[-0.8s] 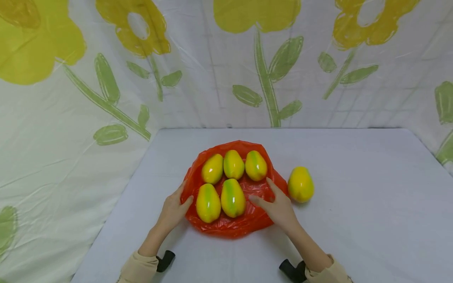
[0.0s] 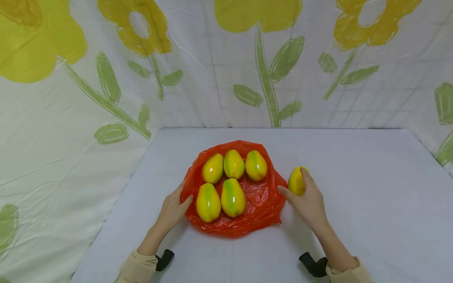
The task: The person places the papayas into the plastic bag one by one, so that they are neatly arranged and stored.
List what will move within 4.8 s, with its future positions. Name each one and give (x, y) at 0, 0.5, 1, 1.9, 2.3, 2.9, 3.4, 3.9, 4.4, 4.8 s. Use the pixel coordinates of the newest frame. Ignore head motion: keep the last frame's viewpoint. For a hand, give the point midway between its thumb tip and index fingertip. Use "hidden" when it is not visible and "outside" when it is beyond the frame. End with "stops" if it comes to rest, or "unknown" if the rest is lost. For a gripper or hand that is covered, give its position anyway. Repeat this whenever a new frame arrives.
yellow papaya: (299, 183) (300, 184) (301, 185) (302, 183) (301, 182) (295, 180) (285, 182) (273, 185) (266, 189) (261, 192)
right hand: (290, 178) (299, 176) (300, 179) (301, 178) (301, 177) (294, 175) (283, 177) (271, 180) (263, 182) (259, 186)

